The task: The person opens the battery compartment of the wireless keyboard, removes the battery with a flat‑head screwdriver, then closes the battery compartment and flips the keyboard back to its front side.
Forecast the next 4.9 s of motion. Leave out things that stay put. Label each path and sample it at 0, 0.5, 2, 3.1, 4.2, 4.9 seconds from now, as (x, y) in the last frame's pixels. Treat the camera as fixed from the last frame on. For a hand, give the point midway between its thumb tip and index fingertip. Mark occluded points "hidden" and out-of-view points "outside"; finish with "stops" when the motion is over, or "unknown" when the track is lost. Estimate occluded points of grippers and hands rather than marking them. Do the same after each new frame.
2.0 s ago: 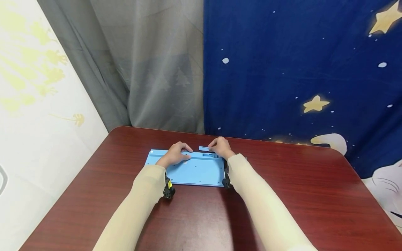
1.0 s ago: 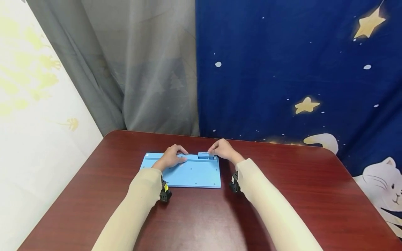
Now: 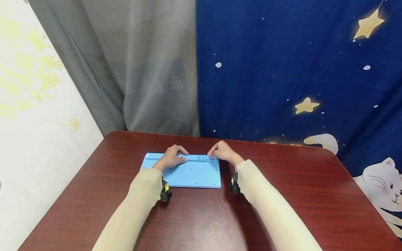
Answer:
left hand: (183, 157) (183, 157) (183, 157) (183, 158) (161, 155) (142, 163)
right hand: (206, 156) (206, 156) (204, 156) (204, 156) (208, 158) (211, 167)

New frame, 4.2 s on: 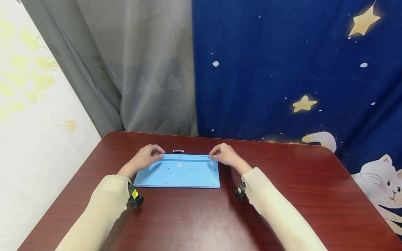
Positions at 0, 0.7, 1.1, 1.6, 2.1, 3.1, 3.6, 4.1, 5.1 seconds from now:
light blue wireless keyboard: (178, 170) (178, 170) (178, 170) (179, 171) (178, 171) (178, 168) (178, 169) (176, 168) (175, 159)
small light blue battery cover: (205, 158) (205, 158) (205, 158) (206, 158) (206, 158) (206, 156) (206, 156) (204, 154) (204, 147)
left hand: (159, 155) (141, 163) (140, 166) (140, 166) (140, 166) (138, 164) (136, 164) (136, 162) (131, 149)
right hand: (206, 158) (210, 166) (210, 169) (210, 169) (209, 168) (210, 167) (210, 166) (210, 165) (209, 159)

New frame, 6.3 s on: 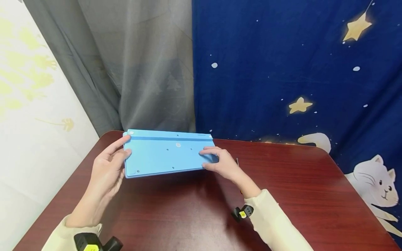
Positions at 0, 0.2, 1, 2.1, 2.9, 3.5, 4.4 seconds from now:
light blue wireless keyboard: (173, 153) (173, 154) (177, 155) (176, 140) (185, 145) (190, 144) (199, 142)
left hand: (126, 142) (127, 143) (134, 144) (156, 129) (167, 118) (172, 130) (175, 148)
right hand: (197, 159) (193, 163) (177, 164) (187, 153) (189, 155) (191, 150) (198, 143)

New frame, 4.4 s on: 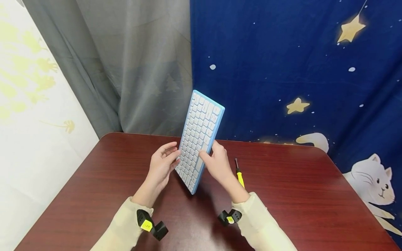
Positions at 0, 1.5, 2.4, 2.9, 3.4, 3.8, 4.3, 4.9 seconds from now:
light blue wireless keyboard: (198, 142) (206, 137) (201, 143) (196, 143) (191, 146) (187, 151) (183, 159) (182, 168)
left hand: (175, 148) (170, 166) (163, 170) (157, 170) (149, 171) (142, 171) (136, 170) (136, 170)
right hand: (197, 142) (206, 138) (204, 140) (214, 133) (228, 126) (231, 127) (224, 137) (219, 149)

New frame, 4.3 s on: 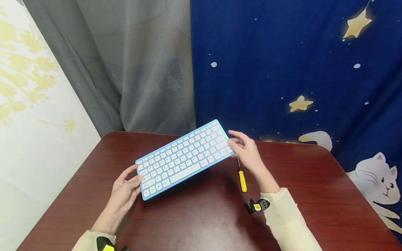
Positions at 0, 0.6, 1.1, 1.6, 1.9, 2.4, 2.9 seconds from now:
light blue wireless keyboard: (184, 160) (183, 168) (182, 174) (181, 175) (178, 172) (176, 166) (176, 167)
left hand: (137, 171) (136, 171) (137, 171) (136, 167) (135, 162) (137, 156) (137, 158)
right hand: (225, 137) (221, 149) (219, 159) (217, 166) (213, 166) (209, 164) (209, 165)

